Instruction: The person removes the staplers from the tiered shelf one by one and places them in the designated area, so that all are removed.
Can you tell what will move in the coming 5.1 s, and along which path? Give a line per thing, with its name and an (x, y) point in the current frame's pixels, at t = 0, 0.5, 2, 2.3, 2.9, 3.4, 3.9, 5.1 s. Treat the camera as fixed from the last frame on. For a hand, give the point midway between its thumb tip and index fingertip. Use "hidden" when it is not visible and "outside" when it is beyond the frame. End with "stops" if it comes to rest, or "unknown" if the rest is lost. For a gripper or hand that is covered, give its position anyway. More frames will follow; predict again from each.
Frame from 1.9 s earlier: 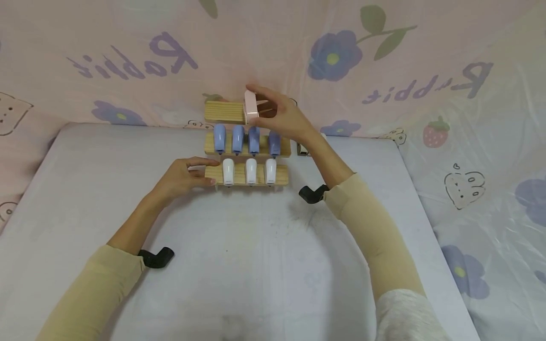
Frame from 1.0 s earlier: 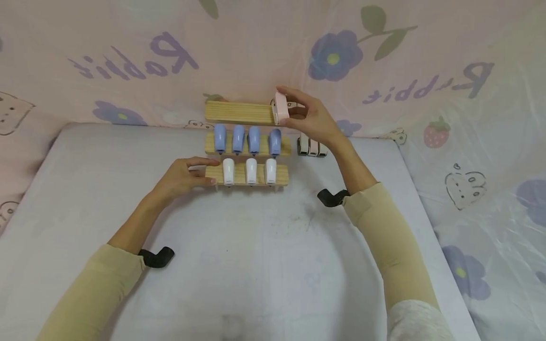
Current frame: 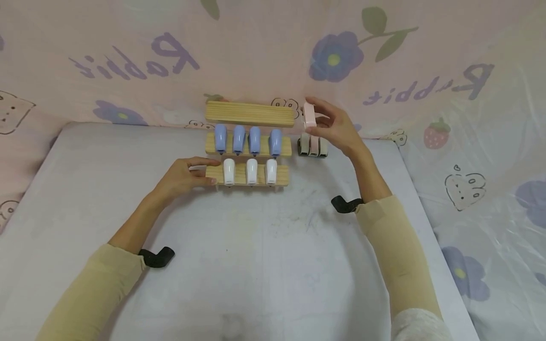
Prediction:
pink mini stapler: (310, 115) (319, 124) (335, 143) stops
right hand: (310, 113) (319, 122) (338, 140) (337, 141) (335, 143) (334, 143) (340, 139) (325, 137)

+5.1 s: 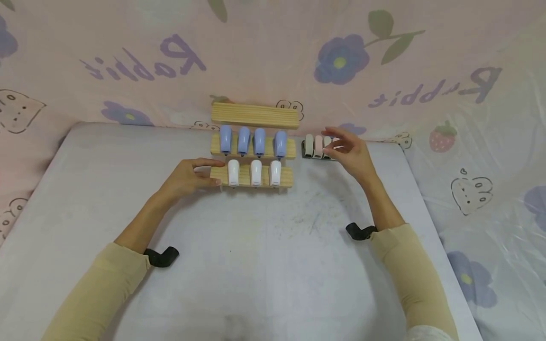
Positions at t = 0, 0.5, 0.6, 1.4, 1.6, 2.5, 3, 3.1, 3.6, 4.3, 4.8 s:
blue mini stapler: (280, 144) (280, 144) (280, 144) (280, 144) (279, 144) (279, 144) (287, 145) (290, 146) (305, 148) (315, 159) (314, 163)
right hand: (330, 139) (316, 138) (313, 138) (290, 142) (287, 143) (283, 143) (291, 146) (294, 146) (308, 148) (318, 159) (318, 162)

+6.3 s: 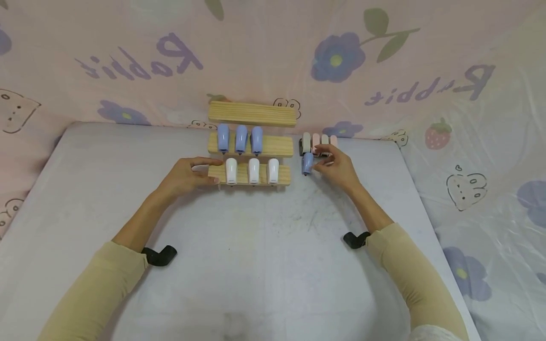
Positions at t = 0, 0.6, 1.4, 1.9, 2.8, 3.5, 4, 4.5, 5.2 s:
blue mini stapler: (257, 140) (257, 140) (257, 140) (257, 140) (257, 140) (259, 141) (268, 140) (285, 142) (308, 148)
right hand: (318, 156) (315, 146) (296, 141) (282, 138) (260, 137) (260, 139) (271, 139) (289, 142) (312, 149)

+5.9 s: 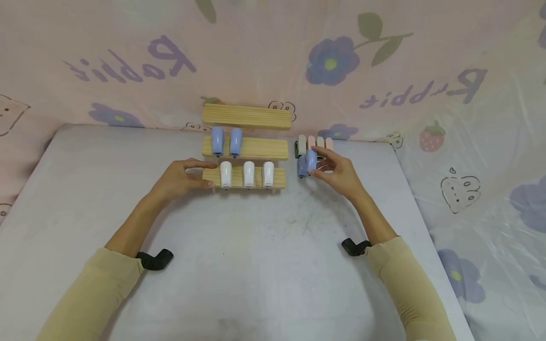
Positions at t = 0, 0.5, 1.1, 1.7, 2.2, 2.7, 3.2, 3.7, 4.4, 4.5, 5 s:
blue mini stapler: (311, 161) (318, 164) (316, 167) (311, 167) (311, 173) stops
right hand: (316, 160) (323, 162) (321, 164) (317, 165) (322, 162) (321, 157) (311, 151) (303, 146) (285, 143) (283, 143) (268, 140)

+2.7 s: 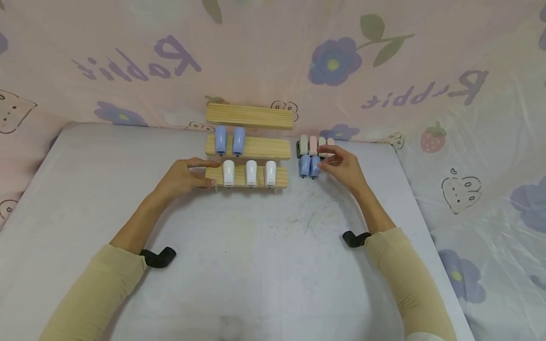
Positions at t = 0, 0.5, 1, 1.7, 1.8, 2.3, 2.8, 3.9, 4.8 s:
right hand: (323, 156) (313, 151) (305, 146) (288, 143) (285, 142) (271, 139) (257, 139) (239, 140) (246, 137)

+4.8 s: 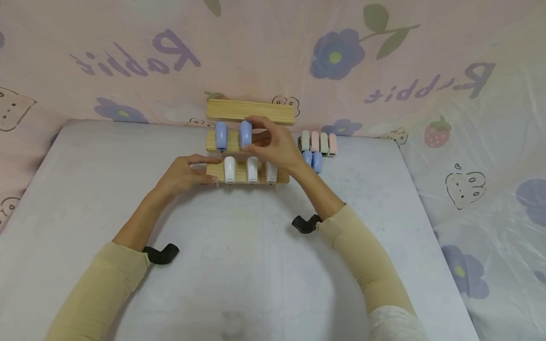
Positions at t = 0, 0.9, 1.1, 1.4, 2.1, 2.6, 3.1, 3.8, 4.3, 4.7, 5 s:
blue mini stapler: (246, 134) (269, 137) (274, 137) (282, 138) (303, 144) (316, 154) (325, 160) stops
right hand: (247, 133) (272, 136) (277, 137) (285, 138) (307, 144) (321, 153) (330, 160) stops

